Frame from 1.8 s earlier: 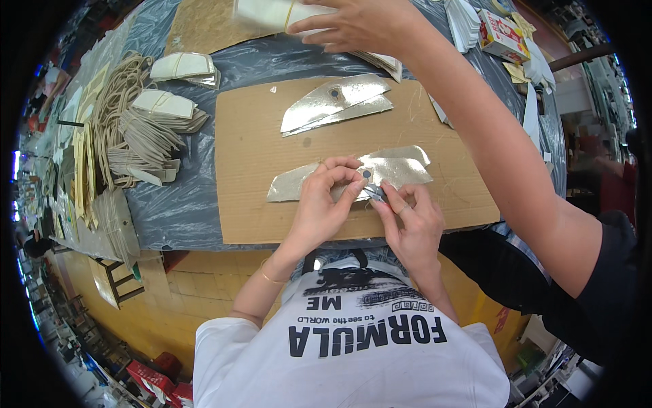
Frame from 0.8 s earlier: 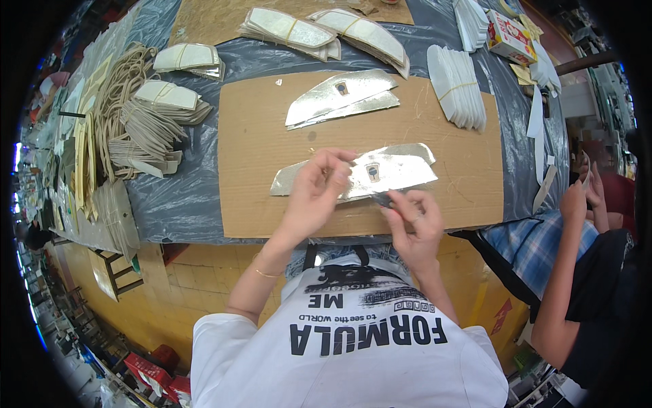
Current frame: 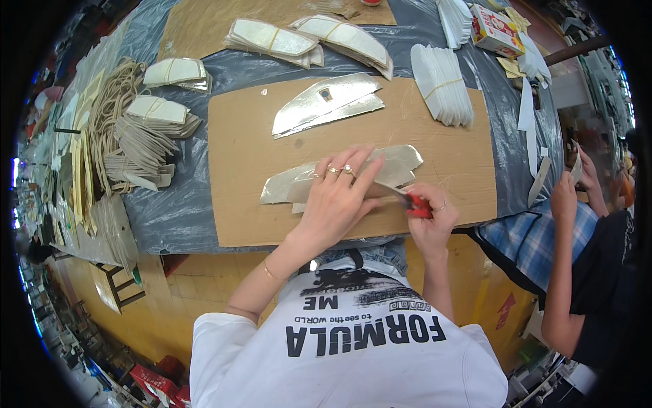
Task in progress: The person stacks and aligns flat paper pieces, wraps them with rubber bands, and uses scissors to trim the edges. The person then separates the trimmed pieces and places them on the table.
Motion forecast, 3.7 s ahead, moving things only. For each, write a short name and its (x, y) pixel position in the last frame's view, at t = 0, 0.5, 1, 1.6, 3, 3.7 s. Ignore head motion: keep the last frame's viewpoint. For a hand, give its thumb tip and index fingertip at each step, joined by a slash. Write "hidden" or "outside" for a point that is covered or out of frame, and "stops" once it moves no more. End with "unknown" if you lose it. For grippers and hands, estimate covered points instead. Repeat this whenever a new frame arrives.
red-handled thread snips: (416, 205) (417, 185) (381, 195) (397, 186) (446, 158) hidden
flat gold piece with a hole: (369, 189) (307, 115) (316, 111) stops
flat gold piece with a hole: (387, 166) (387, 166) (353, 181) (353, 179) (341, 170) (267, 148)
left hand: (374, 203)/(375, 169) (318, 146)/(299, 92) (349, 206)/(344, 165) (352, 206)/(343, 159) (307, 196)/(310, 151) (232, 179)/(232, 146)
right hand: (408, 200)/(412, 190) (405, 188)/(410, 168) (380, 208)/(378, 182) (389, 193)/(398, 172) (404, 157)/(399, 121) (487, 164)/(465, 136)

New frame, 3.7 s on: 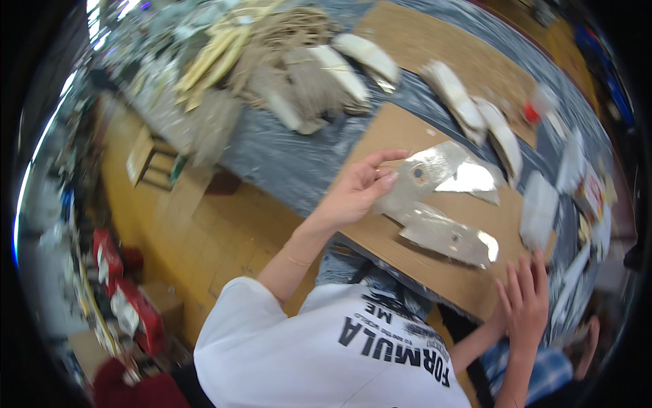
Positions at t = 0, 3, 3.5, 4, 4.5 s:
flat gold piece with a hole: (464, 175) (477, 200) (559, 264) stops
flat gold piece with a hole: (420, 174) (286, 162) stops
loose stack of gold pieces: (471, 181) (475, 202) (558, 268) stops
right hand: (537, 285)/(533, 258) (484, 215)/(499, 205) (557, 262)/(571, 264) (513, 179)/(530, 159) (516, 139)/(511, 133)

